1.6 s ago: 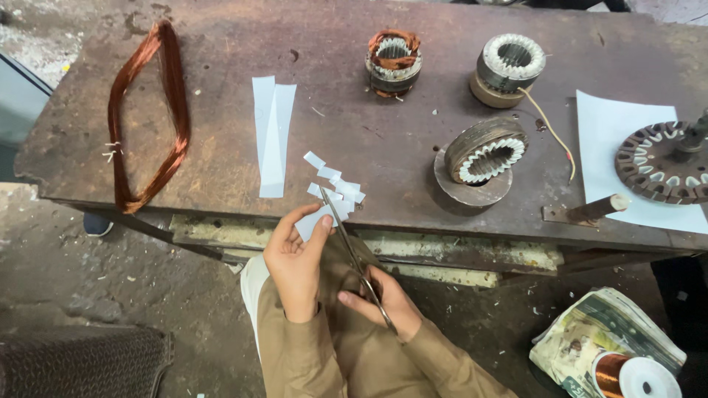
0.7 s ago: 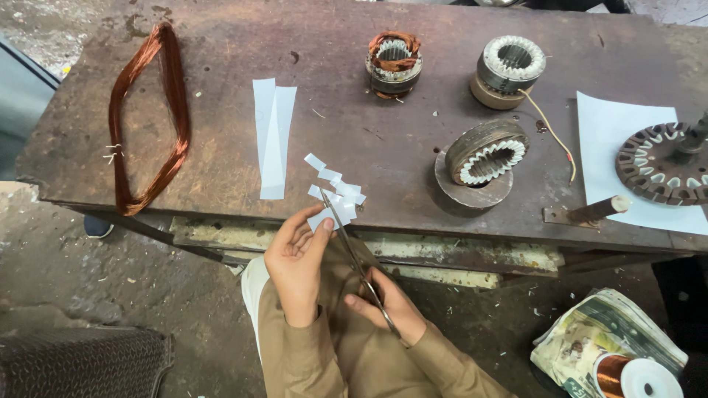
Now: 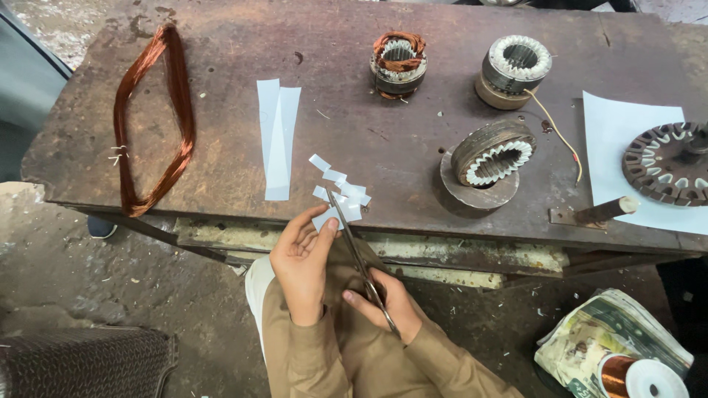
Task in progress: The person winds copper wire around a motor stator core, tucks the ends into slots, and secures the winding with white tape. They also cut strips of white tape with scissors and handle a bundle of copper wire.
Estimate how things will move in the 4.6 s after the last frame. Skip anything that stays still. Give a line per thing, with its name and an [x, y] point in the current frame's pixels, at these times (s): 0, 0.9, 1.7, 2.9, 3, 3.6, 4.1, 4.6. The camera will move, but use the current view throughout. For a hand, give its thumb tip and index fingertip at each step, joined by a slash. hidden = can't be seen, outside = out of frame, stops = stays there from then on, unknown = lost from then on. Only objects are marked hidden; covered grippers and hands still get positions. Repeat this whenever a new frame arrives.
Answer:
metal scissors: [363, 268] [365, 270] [364, 268] [342, 263] [347, 264] [384, 294] [378, 261] [374, 260]
left hand: [334, 225]/[322, 207] [335, 225]/[326, 208] [336, 225]/[325, 207] [351, 259]/[354, 249] [351, 259]/[353, 250] [333, 197]/[333, 187] [340, 189]/[335, 168] [360, 180]/[361, 168]
right hand: [348, 297]/[361, 296] [356, 302]/[367, 296] [349, 294]/[371, 297] [348, 290]/[369, 289] [350, 290]/[370, 289] [363, 298]/[391, 296] [369, 287]/[393, 291] [368, 287]/[392, 292]

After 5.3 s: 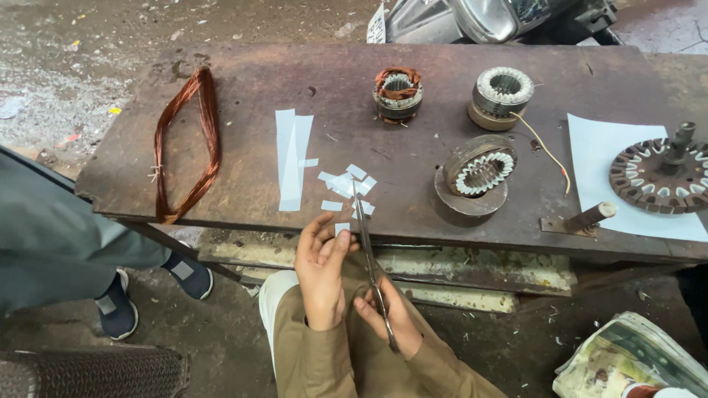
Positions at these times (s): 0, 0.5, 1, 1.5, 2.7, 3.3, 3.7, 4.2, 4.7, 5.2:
metal scissors: [372, 269] [371, 274] [368, 275] [369, 278] [380, 271] [368, 271] [358, 282] hidden hidden hidden
copper wire coil: [187, 145] [187, 145] [187, 145] [187, 145] [187, 145] [187, 145] [187, 145] [187, 145] [189, 137] [151, 97]
long white tape strip: [287, 158] [287, 158] [287, 158] [287, 158] [287, 158] [274, 157] [278, 158] [271, 153] stops
long white tape strip: [298, 160] [298, 160] [298, 160] [298, 160] [298, 160] [288, 153] [285, 150] [279, 144] stops
left hand: [344, 237]/[333, 220] [348, 238]/[338, 221] [349, 239]/[339, 224] [347, 240]/[339, 225] [314, 182]/[316, 172] [301, 194]/[295, 190] [288, 203]/[281, 196] [138, 158]/[119, 154] [171, 166]/[140, 164] [103, 125]/[96, 126]
right hand: [357, 304]/[367, 296] [356, 304]/[371, 299] [354, 305]/[370, 296] [352, 303]/[376, 302] [366, 295]/[384, 304] [358, 303]/[382, 306] [365, 319]/[386, 310] [411, 385]/[400, 372] [436, 351]/[435, 325] [482, 266]/[490, 250]

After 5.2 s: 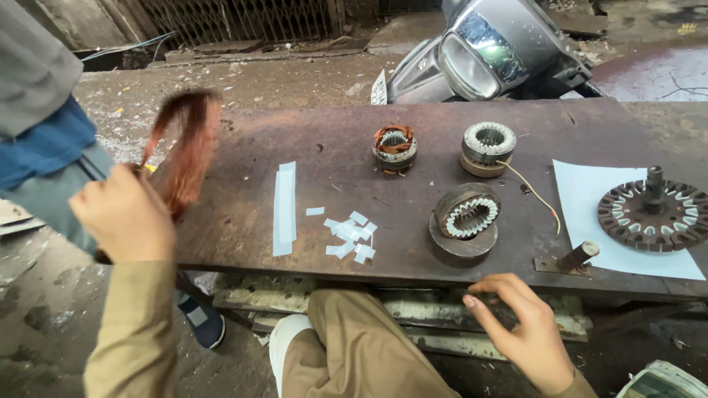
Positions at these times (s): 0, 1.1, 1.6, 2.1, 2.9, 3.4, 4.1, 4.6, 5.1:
copper wire coil: [177, 160] [378, 352] [614, 250] [541, 221] [430, 177] [393, 185] [375, 217] [395, 228] [393, 232]
stator with copper windings: [394, 148] [394, 148] [394, 148] [362, 131] [315, 136] stops
pile of white tape pieces: [351, 235] [351, 235] [351, 235] [351, 235] [357, 223] [310, 225] [295, 225] [316, 212] [316, 212]
left hand: [136, 183]/[131, 184] [304, 274]/[295, 252] [389, 141]/[376, 98] [370, 155]/[365, 137] [367, 220]/[367, 202] [329, 227]/[331, 222] [305, 213]/[308, 204] [385, 183]/[398, 172] [385, 157]/[392, 147]
right hand: [469, 303]/[477, 288] outside/[496, 396] outside unknown

